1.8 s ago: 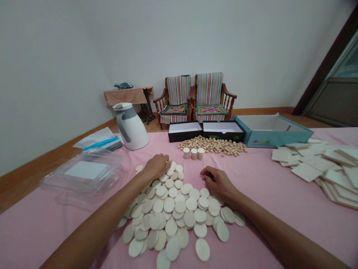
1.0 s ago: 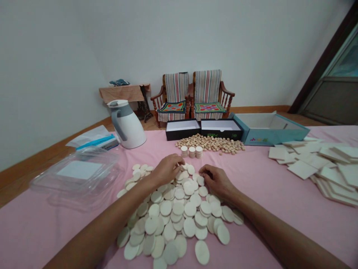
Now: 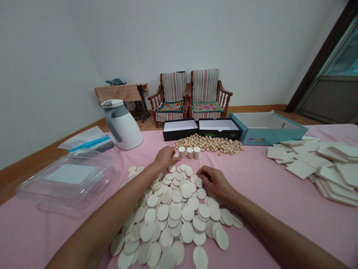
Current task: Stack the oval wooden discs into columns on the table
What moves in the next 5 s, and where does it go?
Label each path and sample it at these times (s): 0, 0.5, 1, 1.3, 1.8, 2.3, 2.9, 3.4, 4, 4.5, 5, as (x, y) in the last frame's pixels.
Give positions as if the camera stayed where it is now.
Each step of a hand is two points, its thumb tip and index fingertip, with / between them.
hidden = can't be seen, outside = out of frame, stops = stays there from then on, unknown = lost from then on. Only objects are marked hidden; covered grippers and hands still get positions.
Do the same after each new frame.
oval wooden disc: hidden (171, 167) (170, 165) (174, 154) (175, 155) (175, 155) (175, 155) (175, 155) hidden hidden hidden
oval wooden disc: hidden hidden hidden hidden hidden hidden (169, 160) (169, 163) (175, 154) hidden hidden
left hand: (179, 158)/(175, 156) (170, 172)/(176, 168) (170, 168)/(172, 165) (174, 159)/(173, 155) (176, 159)/(177, 157) (179, 167)/(182, 163) (171, 163)/(170, 157) (169, 166)/(170, 162) (177, 158)/(174, 155) (178, 163)/(177, 161) (175, 169)/(182, 168)

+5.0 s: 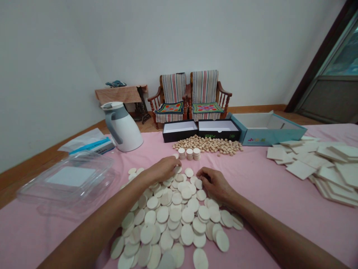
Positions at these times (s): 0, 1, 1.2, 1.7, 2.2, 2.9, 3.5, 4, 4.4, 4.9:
oval wooden disc: (178, 170) (173, 155) (175, 155) hidden hidden hidden hidden hidden hidden hidden
oval wooden disc: hidden hidden hidden hidden (185, 167) (175, 155) (175, 154) (175, 154) (175, 154) hidden
oval wooden disc: (189, 173) (189, 173) (189, 173) (189, 173) (189, 173) (189, 173) (189, 173) (189, 173) (189, 173) (182, 163)
left hand: (175, 170)/(182, 170) (172, 159)/(174, 149) (175, 159)/(177, 148) (179, 168)/(184, 165) (185, 171)/(190, 165) (176, 158)/(178, 153) (179, 159)/(178, 155) (177, 159)/(176, 153) (191, 178)/(196, 174) (181, 167)/(186, 161)

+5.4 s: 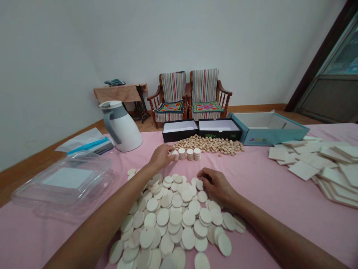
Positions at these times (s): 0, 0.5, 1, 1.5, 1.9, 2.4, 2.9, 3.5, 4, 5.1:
oval wooden disc: (178, 179) (178, 179) (178, 179) (178, 179) (178, 177) (174, 151) (174, 152) (175, 152) hidden hidden
oval wooden disc: hidden hidden hidden hidden hidden (175, 177) (175, 177) (175, 177) (174, 151) (175, 152)
left hand: (176, 156)/(176, 151) (176, 160)/(177, 149) (175, 159)/(180, 153) (176, 175)/(180, 170) (175, 179)/(180, 175) (175, 153)/(174, 151) (176, 154)/(175, 153) (173, 177)/(179, 174) (170, 156)/(180, 151) (173, 169)/(174, 168)

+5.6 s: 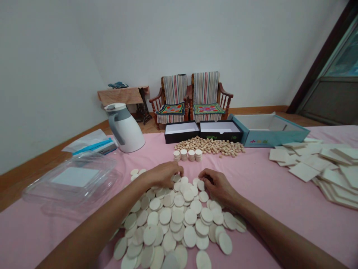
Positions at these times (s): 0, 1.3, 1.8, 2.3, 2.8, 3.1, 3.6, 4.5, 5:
oval wooden disc: (176, 178) (177, 152) stops
oval wooden disc: (201, 185) (201, 185) (201, 185) (210, 175) (214, 172) (214, 172) (214, 172) (206, 158) (206, 158)
left hand: (173, 184)/(183, 178) (175, 152)/(176, 150) (185, 188)/(190, 186) (185, 191)/(189, 192) stops
right hand: (207, 181)/(201, 182) (206, 180)/(201, 181) (206, 187)/(198, 178) (212, 176)/(207, 174) (215, 169)/(217, 162) (221, 165)/(222, 157) (223, 161)/(223, 157) (209, 160)/(207, 158) (204, 175)/(197, 173)

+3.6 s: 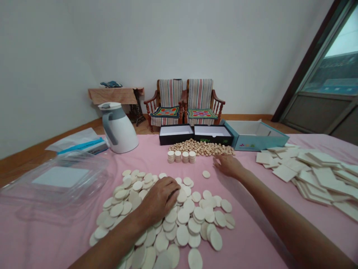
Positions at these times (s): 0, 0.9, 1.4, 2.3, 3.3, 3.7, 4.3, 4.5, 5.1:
oval wooden disc: (206, 174) (199, 160) (199, 159) (199, 159) hidden hidden hidden hidden hidden
oval wooden disc: (187, 181) (187, 181) (187, 181) (203, 173) (199, 159) (199, 160) (199, 159) (199, 159) hidden
oval wooden disc: hidden hidden hidden (189, 182) (189, 182) (189, 182) (189, 182) (190, 183) (201, 158)
right hand: (215, 163)/(215, 159) (201, 162)/(200, 161) (197, 176)/(190, 174) (204, 179)/(199, 172) (198, 162)/(202, 160) (199, 163)/(198, 157) (196, 177)/(190, 176) (195, 187)/(184, 188) (201, 161)/(203, 159)

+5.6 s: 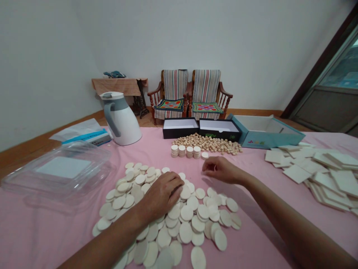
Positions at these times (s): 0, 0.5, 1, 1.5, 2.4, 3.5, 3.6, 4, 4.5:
oval wooden disc: (200, 193) (205, 181) (202, 177) (206, 152) (205, 153) hidden hidden hidden hidden
oval wooden disc: hidden hidden hidden (212, 192) (215, 184) (205, 153) stops
right hand: (207, 173)/(205, 174) (210, 186)/(201, 181) (206, 181)/(204, 176) (209, 156)/(204, 153) (222, 179)/(212, 181) (208, 156)/(205, 152) (209, 156)/(205, 150) (212, 159)/(205, 152) (207, 203)/(200, 188)

